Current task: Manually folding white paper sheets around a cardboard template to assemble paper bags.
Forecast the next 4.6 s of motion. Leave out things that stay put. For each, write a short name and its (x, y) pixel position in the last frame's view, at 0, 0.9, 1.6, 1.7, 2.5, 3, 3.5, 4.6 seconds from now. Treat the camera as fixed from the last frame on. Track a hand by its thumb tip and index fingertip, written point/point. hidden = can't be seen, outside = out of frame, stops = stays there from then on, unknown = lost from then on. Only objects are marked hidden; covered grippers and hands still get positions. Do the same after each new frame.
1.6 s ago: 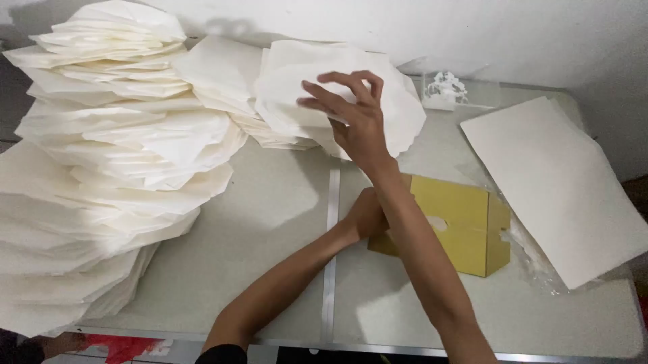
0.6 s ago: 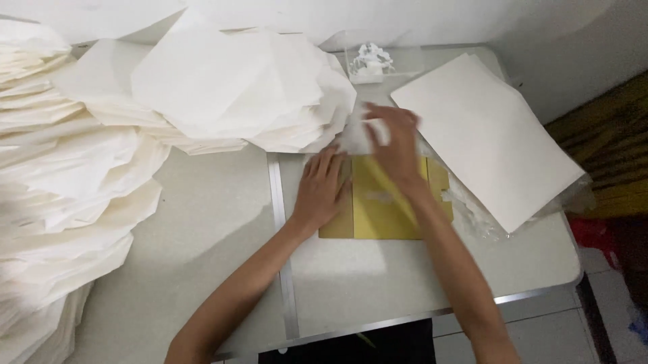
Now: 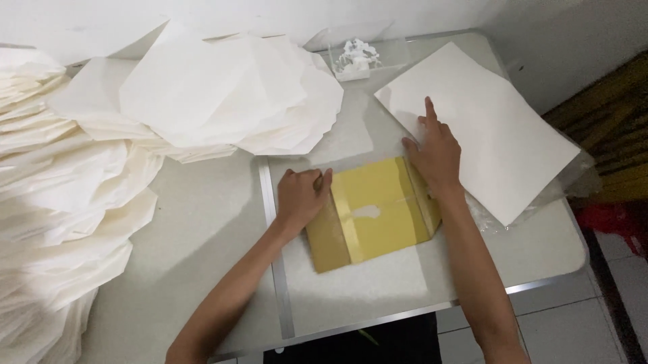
yellow cardboard template: (371, 211) (324, 148) (278, 116) (285, 114) (278, 114) (278, 110) (342, 158) (369, 158)
white paper sheet: (476, 131) (476, 131) (469, 142) (471, 140) (446, 138) (391, 179) (362, 220) (353, 213)
left hand: (333, 175)/(321, 195) (256, 124)/(245, 160) (207, 111)/(211, 156) (210, 111)/(210, 156) (200, 113)/(209, 152) (198, 110)/(205, 153) (275, 135)/(257, 161) (313, 169)/(308, 160)
right hand: (406, 141)/(428, 101) (407, 147)/(407, 145) (406, 145)/(402, 123) (402, 148)/(399, 126) (457, 119)/(466, 97) (331, 217)/(315, 199) (376, 189)/(345, 178) (397, 173)/(424, 103)

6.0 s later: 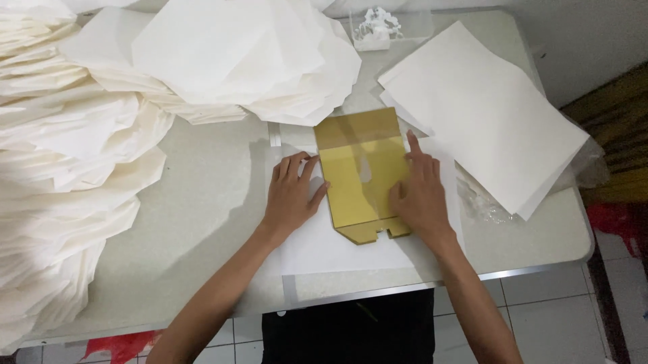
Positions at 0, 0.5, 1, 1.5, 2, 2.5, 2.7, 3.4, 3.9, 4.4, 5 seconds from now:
yellow cardboard template: (364, 175) (360, 182) (358, 182) (358, 183) (353, 185) (353, 185) (353, 185) (347, 184) (347, 182) (343, 165) (343, 169)
white paper sheet: (359, 209) (356, 212) (357, 212) (357, 212) (354, 213) (345, 213) (346, 211) (347, 213) (346, 212) (338, 196) (343, 194)
left hand: (326, 182)/(319, 159) (323, 188)/(314, 161) (322, 188)/(314, 160) (318, 185)/(313, 161) (321, 187)/(312, 160) (325, 189)/(310, 161) (320, 192)/(308, 165) (323, 219)/(308, 159) (325, 214)/(307, 160) (320, 184)/(324, 149) (361, 155)/(370, 143)
right hand: (402, 190)/(412, 135) (396, 184)/(421, 142) (395, 180)/(413, 145) (400, 179)/(415, 147) (436, 167)/(446, 137) (377, 159)/(379, 126) (364, 165)/(360, 141) (363, 174)/(351, 147) (363, 170)/(355, 143) (359, 157)/(357, 127) (388, 165)/(383, 122)

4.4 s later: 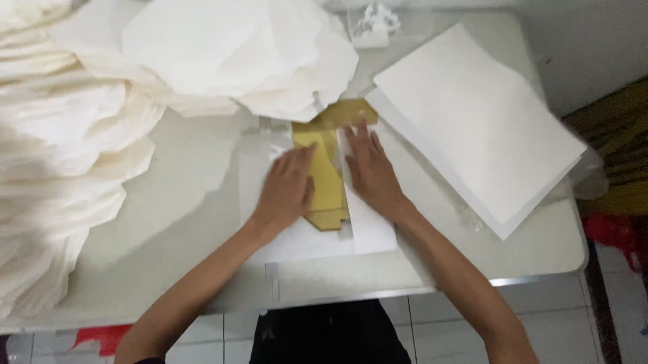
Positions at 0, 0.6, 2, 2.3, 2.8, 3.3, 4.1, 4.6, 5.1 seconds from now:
left hand: (308, 182)/(314, 147) (352, 154)/(362, 143) (332, 143)/(341, 121) (329, 139)/(343, 121) (352, 158)/(369, 131) (350, 164)/(370, 155) (352, 160)/(353, 109) (350, 166)/(336, 130) (344, 181)/(338, 140)
right hand: (348, 156)/(347, 125) (379, 165)/(374, 122) (329, 177)/(342, 129) (330, 171)/(343, 128) (367, 150)/(364, 110) (367, 196)/(364, 145) (396, 204)/(421, 118) (348, 154)/(349, 116) (371, 126)/(365, 122)

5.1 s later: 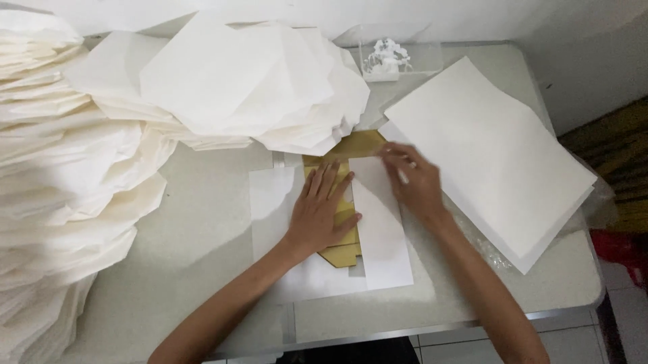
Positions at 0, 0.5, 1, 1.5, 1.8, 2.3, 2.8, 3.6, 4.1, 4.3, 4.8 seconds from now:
left hand: (360, 216)/(352, 174) (358, 212)/(350, 171) (358, 212)/(350, 170) (358, 212)/(350, 171) (359, 212)/(350, 171) (359, 215)/(353, 174) (360, 215)/(343, 169) stops
right hand: (386, 162)/(380, 159) (395, 82)/(382, 71) (391, 78)/(379, 63) (387, 80)/(385, 72) (400, 85)/(392, 65) (367, 175)/(361, 164) (371, 175)/(354, 168) (371, 182)/(356, 176) (381, 180)/(350, 159) (376, 183)/(347, 163) (381, 184)/(351, 168)

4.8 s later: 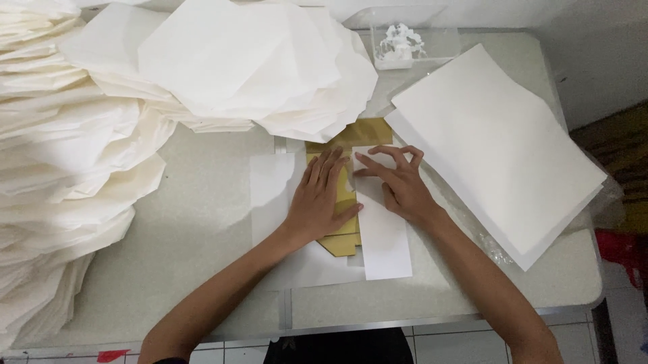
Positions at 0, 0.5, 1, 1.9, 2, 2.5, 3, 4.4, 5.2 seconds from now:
left hand: (361, 206)/(347, 157) (362, 207)/(347, 157) (362, 206)/(342, 157) (362, 215)/(351, 160) (363, 215)/(349, 158) (361, 216)/(345, 154) (361, 215)/(346, 152) (362, 215)/(360, 165) (365, 218)/(359, 168)
right hand: (386, 175)/(355, 158) (385, 172)/(356, 168) (385, 175)/(358, 161) (386, 169)/(358, 174) (384, 174)/(358, 182) (385, 173)/(359, 177) (414, 85)/(396, 68) (377, 197)/(355, 190) (394, 193)/(360, 187)

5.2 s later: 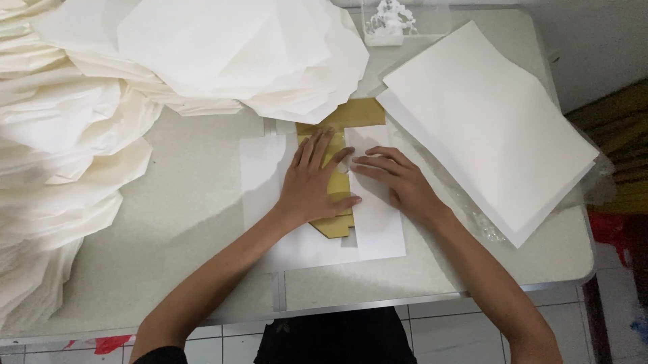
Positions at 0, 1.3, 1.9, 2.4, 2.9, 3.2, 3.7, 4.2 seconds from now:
left hand: (358, 201)/(352, 149) (347, 181)/(354, 149) (336, 168)/(353, 150) stops
right hand: (387, 175)/(352, 169) (376, 188)/(350, 185) (382, 180)/(353, 179) (378, 193)/(349, 198) (378, 194)/(358, 208) (379, 207)/(357, 227) (374, 200)/(360, 219) (379, 205)/(352, 211)

